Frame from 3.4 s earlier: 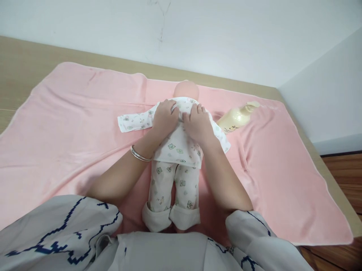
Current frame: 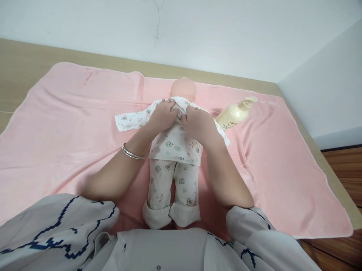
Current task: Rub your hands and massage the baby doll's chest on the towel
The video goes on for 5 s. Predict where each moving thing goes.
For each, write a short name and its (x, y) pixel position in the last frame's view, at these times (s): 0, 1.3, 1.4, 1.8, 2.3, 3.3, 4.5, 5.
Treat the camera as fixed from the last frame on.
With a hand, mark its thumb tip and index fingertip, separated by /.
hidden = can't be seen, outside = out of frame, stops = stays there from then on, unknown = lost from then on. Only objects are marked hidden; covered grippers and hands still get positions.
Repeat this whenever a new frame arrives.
left hand: (174, 108)/(178, 112) (174, 106)/(176, 100) (175, 106)/(176, 101) (174, 106)/(176, 103) (176, 108)/(176, 105) (179, 111)/(181, 112) (177, 109)/(179, 112) (174, 106)/(176, 110)
right hand: (186, 114)/(185, 115) (184, 107)/(190, 99) (184, 108)/(190, 99) (184, 108)/(190, 98) (184, 112)/(186, 116) (187, 106)/(187, 105) (185, 108)/(190, 99) (185, 113)/(182, 118)

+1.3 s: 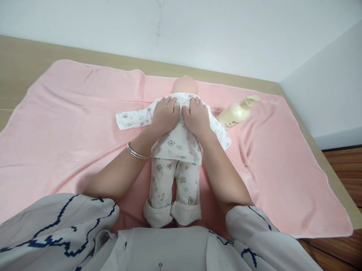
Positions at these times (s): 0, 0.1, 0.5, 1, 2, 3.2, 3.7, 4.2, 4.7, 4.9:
left hand: (176, 105)/(177, 99) (176, 105)/(177, 99) (176, 104)/(177, 101) (177, 107)/(177, 104) (180, 110)/(182, 111) (179, 107)/(180, 111) (175, 104)/(177, 109) (176, 105)/(178, 111) (176, 104)/(176, 101) (176, 104)/(176, 102)
right hand: (185, 106)/(191, 98) (185, 106)/(191, 98) (185, 106)/(192, 97) (186, 111)/(187, 114) (189, 105)/(188, 104) (186, 107)/(192, 98) (187, 112)/(184, 117) (187, 108)/(186, 112) (187, 105)/(192, 98) (186, 105)/(192, 97)

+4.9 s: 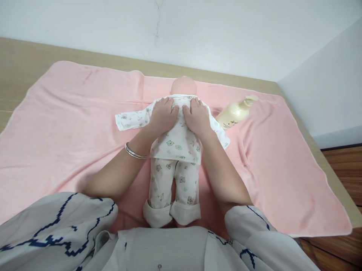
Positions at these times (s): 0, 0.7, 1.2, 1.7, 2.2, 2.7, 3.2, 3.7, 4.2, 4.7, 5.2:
left hand: (175, 105)/(176, 102) (177, 108)/(178, 103) (177, 107)/(177, 102) (178, 112)/(176, 111) (175, 112)/(176, 117) (176, 107)/(176, 110) (172, 105)/(175, 113) (176, 110)/(179, 115) (172, 105)/(176, 103) (152, 96)/(162, 85) (148, 86)/(156, 77)
right hand: (185, 106)/(191, 98) (185, 111)/(185, 113) (186, 111)/(186, 120) (184, 106)/(190, 102) (184, 109)/(188, 103) unknown

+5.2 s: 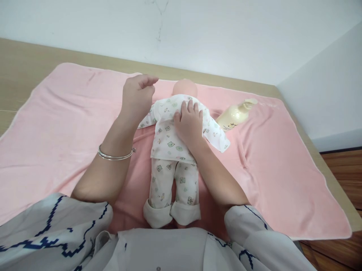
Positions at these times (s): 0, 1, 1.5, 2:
left hand: (151, 88)/(158, 80) (171, 98)/(178, 92) (223, 76)/(226, 87) (234, 74)/(239, 83)
right hand: (181, 110)/(183, 99) (176, 114)/(175, 100) (268, 79)/(271, 60) (252, 82)/(232, 91)

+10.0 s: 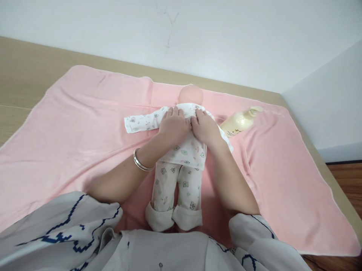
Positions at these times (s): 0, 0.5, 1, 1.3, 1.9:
left hand: (186, 119)/(183, 112) (182, 116)/(184, 115) (181, 112)/(184, 112) stops
right hand: (193, 117)/(193, 113) (193, 120)/(190, 124) (191, 121)/(192, 123) (190, 113)/(195, 109) (189, 120)/(194, 110)

